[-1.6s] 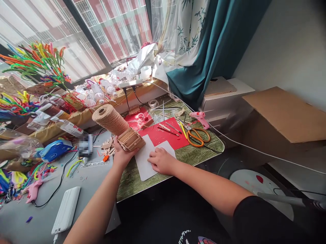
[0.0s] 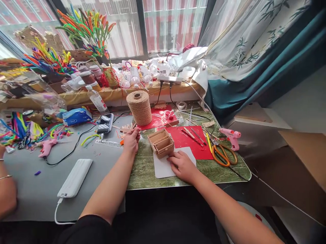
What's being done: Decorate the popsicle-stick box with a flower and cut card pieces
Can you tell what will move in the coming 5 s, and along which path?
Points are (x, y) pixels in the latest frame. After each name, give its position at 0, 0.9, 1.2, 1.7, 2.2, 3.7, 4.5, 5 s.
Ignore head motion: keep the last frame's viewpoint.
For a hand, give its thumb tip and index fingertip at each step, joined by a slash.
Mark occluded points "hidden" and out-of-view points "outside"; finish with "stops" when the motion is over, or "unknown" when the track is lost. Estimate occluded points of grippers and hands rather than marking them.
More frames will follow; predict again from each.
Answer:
twine-wrapped popsicle-stick box: (161, 143) (160, 138) (159, 138) (154, 137) (157, 139) (150, 143) (157, 142) (153, 136)
left hand: (138, 128)/(138, 130) (144, 141)/(147, 130) (146, 141)/(146, 137) (154, 153)/(145, 129) (145, 146)/(148, 134) (154, 156)/(154, 136) (154, 155)/(150, 130) (151, 143)/(144, 126)
right hand: (172, 164)/(167, 161) (162, 143)/(177, 130) (169, 133)/(163, 133) (163, 135)/(159, 136) (164, 141)/(167, 129) (149, 154)/(145, 134) (172, 151)/(172, 139) (171, 168)/(170, 158)

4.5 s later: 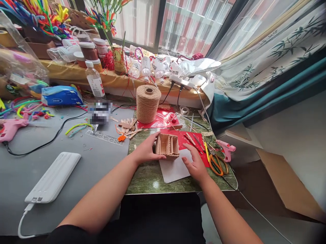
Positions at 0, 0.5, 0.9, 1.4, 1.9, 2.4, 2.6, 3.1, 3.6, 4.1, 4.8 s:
twine-wrapped popsicle-stick box: (168, 146) (164, 138) (162, 135) (171, 146) (168, 142) (165, 138) (161, 136) (161, 137) (160, 136) stops
white card sheet with printed brown back: (175, 167) (175, 167) (175, 167) (175, 167) (175, 167) (175, 167) (175, 167) (175, 167) (173, 163) (173, 158) (177, 157)
left hand: (163, 159)/(161, 130) (162, 145)/(154, 125) (162, 145)/(153, 124) (165, 155)/(163, 131) (166, 154)/(161, 129) (164, 150)/(158, 127) (162, 147)/(154, 125) (162, 147)/(153, 126) (161, 147)/(153, 126) (162, 147)/(151, 126) (160, 144)/(148, 124)
right hand: (183, 157)/(183, 144) (177, 173)/(176, 163) (173, 175)/(173, 163) (178, 168)/(177, 163) (178, 167)/(176, 166) (177, 169)/(177, 162) (185, 166)/(189, 156) (187, 173)/(191, 160) (194, 168)/(198, 161) (190, 158)/(187, 153) (199, 152)/(194, 150)

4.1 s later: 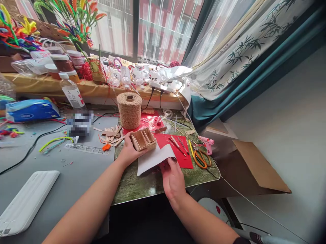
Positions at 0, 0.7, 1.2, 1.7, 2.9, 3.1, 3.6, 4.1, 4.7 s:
twine-wrapped popsicle-stick box: (143, 140) (143, 138) (152, 148) (147, 150) (145, 150) (146, 150) (149, 147) (150, 145) (144, 143)
white card sheet with printed brown back: (155, 158) (161, 158) (184, 128) (172, 137) (171, 142) (172, 146) (173, 149) (169, 147) (173, 144)
left hand: (147, 150)/(134, 132) (145, 148)/(132, 130) (152, 160)/(144, 135) (152, 164)/(144, 137) (151, 162)/(144, 138) (151, 162)/(145, 139) (151, 163)/(146, 139) (152, 159)/(142, 136) (149, 155)/(136, 134)
right hand: (171, 156)/(169, 152) (181, 150)/(177, 148) (169, 144)/(164, 133) (151, 148)/(148, 144) (151, 155)/(148, 144) (151, 158)/(147, 147) (154, 168)/(149, 155) (176, 158)/(173, 143) (153, 161)/(147, 148)

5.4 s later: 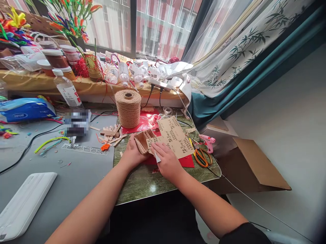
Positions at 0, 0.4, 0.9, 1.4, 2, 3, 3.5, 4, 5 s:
twine-wrapped popsicle-stick box: (144, 142) (144, 142) (144, 142) (143, 141) (149, 144) (149, 152) (151, 150) (148, 152) (146, 144)
white card sheet with printed brown back: (172, 139) (170, 139) (171, 140) (167, 138) (183, 134) (166, 136) (163, 133) stops
left hand: (150, 154)/(137, 133) (150, 154)/(136, 133) (149, 153)/(136, 133) (149, 153)/(136, 132) (148, 152)/(141, 133) (136, 150)/(150, 146) (140, 150)/(148, 139) (145, 151)/(145, 137) (148, 154)/(137, 132)
right hand: (156, 161)/(148, 149) (156, 155)/(150, 147) (155, 157)/(149, 146) (156, 159)/(148, 147) (188, 144)/(187, 133) (169, 148)/(167, 141) (165, 147)/(164, 136) (159, 155)/(157, 145) (159, 156)/(154, 146)

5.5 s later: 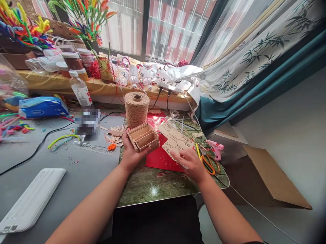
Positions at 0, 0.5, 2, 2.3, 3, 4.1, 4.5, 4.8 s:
twine-wrapped popsicle-stick box: (143, 138) (127, 132) hidden (133, 133) (153, 145) (158, 147) stops
white card sheet with printed brown back: (176, 140) (189, 142) (166, 153) (159, 157) (162, 164) (167, 163) stops
left hand: (150, 148)/(129, 128) (138, 142)/(108, 129) unknown
right hand: (181, 158)/(172, 152) (204, 143)/(201, 139) (178, 143)/(173, 141) (170, 145)/(172, 144) (166, 147)/(171, 137) (163, 158)/(163, 161) (162, 160)/(162, 162) (162, 161)/(162, 164)

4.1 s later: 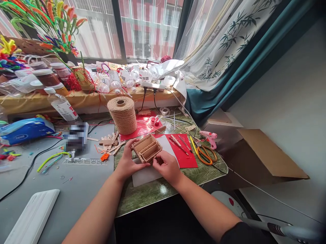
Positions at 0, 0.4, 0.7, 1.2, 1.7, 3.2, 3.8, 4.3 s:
twine-wrapped popsicle-stick box: (148, 149) (148, 151) (147, 151) (147, 152) (147, 152) (149, 159) (148, 153) (147, 155)
left hand: (148, 164)/(137, 140) (148, 167)/(140, 141) (148, 166)/(139, 141) (148, 164)/(139, 139) (151, 164)/(138, 142) (152, 176)/(139, 150) (150, 165)/(140, 142) (139, 154)/(137, 145)
right hand: (155, 160)/(156, 162) (155, 162)/(156, 164) (155, 162)/(156, 165) (161, 155)/(158, 147) (162, 158)/(159, 149) (160, 170)/(159, 149) (160, 160)/(156, 149) (161, 162)/(160, 151)

